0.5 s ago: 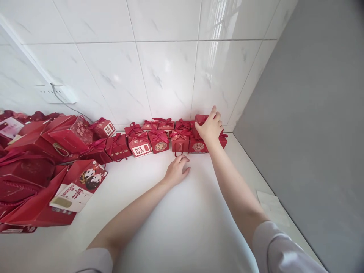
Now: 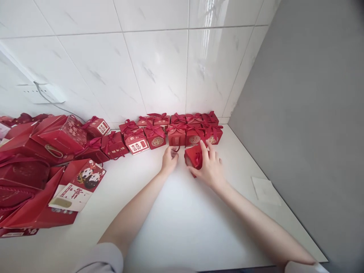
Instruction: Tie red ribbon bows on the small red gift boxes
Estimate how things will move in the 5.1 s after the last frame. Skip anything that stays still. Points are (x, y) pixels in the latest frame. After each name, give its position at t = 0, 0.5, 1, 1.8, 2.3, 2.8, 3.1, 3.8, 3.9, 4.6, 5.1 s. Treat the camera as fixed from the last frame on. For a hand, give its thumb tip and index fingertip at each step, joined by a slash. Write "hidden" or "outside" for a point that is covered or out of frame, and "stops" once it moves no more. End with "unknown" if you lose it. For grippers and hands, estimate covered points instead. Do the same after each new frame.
small red gift box with ribbon bow: (195, 157) (186, 168) (186, 166) (186, 166) (189, 176) (187, 181) (187, 181) (188, 180) (188, 181) stops
left hand: (177, 154)/(177, 150) (177, 159)/(179, 154) (175, 162)/(175, 163) (175, 163)/(177, 163) (181, 168)/(175, 174) (189, 178)/(173, 176) (183, 174)/(179, 165) (174, 196)/(180, 188) (170, 195)/(176, 190) (167, 188)/(161, 200) (171, 191)/(163, 204)
right hand: (190, 163)/(203, 139) (202, 151)/(202, 148) (196, 161)/(198, 157) (197, 167)/(200, 171) (198, 165)/(204, 176) (195, 167)/(200, 179) (195, 166)/(199, 177) (196, 166)/(200, 177) (195, 166)/(199, 178) (192, 170)/(202, 180) (194, 170)/(197, 181)

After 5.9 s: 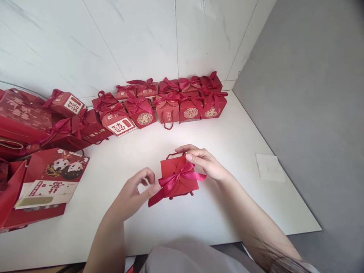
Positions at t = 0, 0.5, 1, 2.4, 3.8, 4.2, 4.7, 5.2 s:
small red gift box with ribbon bow: (179, 177) (181, 177) (181, 178) (174, 169) stops
left hand: (160, 184)/(155, 189) (179, 172)/(178, 173) (178, 172)/(178, 174) (169, 153)/(162, 163) (172, 167)/(168, 167) (173, 172)/(162, 171) (157, 163)/(153, 161) (159, 171)/(147, 182)
right hand: (186, 155)/(183, 166) (183, 160)/(192, 169) (183, 157)/(195, 167) (192, 149)/(195, 153) (189, 168)/(200, 172) (192, 164)/(197, 171) (188, 161)/(183, 155) (186, 165)/(190, 171)

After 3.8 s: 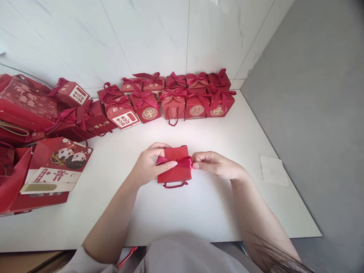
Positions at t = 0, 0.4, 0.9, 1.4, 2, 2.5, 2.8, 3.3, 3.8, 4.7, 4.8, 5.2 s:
left hand: (176, 163)/(171, 163) (176, 168)/(165, 166) (160, 158)/(156, 156) (162, 166)/(150, 176) (162, 170)/(146, 176) (158, 187)/(154, 186) (160, 160)/(162, 152) (172, 168)/(169, 166) (173, 161)/(166, 170) (168, 161)/(160, 169) stops
right hand: (193, 164)/(203, 170) (196, 161)/(201, 168) (192, 158)/(188, 151) (190, 162)/(194, 168) (189, 157)/(197, 167) (188, 161)/(195, 169) (188, 162)/(193, 169) (186, 162)/(193, 168) (185, 162)/(193, 169) (184, 158)/(195, 167) stops

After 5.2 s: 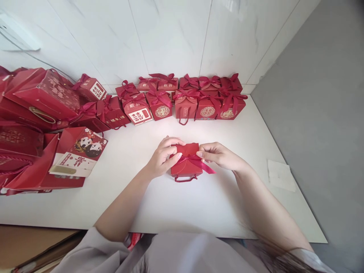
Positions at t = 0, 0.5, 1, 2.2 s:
left hand: (180, 154)/(172, 162) (179, 165)/(170, 170) (178, 162)/(168, 174) (164, 174)/(161, 174)
right hand: (197, 153)/(207, 161) (199, 149)/(207, 158) (200, 147)/(209, 158) (210, 142)/(204, 139)

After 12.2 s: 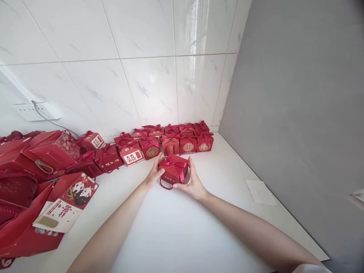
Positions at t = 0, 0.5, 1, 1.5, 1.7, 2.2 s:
small red gift box with ribbon bow: (174, 171) (178, 171) (180, 165) stops
left hand: (165, 170)/(162, 153) (174, 181)/(170, 157) (176, 178)/(172, 158) (173, 173)/(174, 158) (173, 170)/(174, 158) (171, 168)/(173, 166)

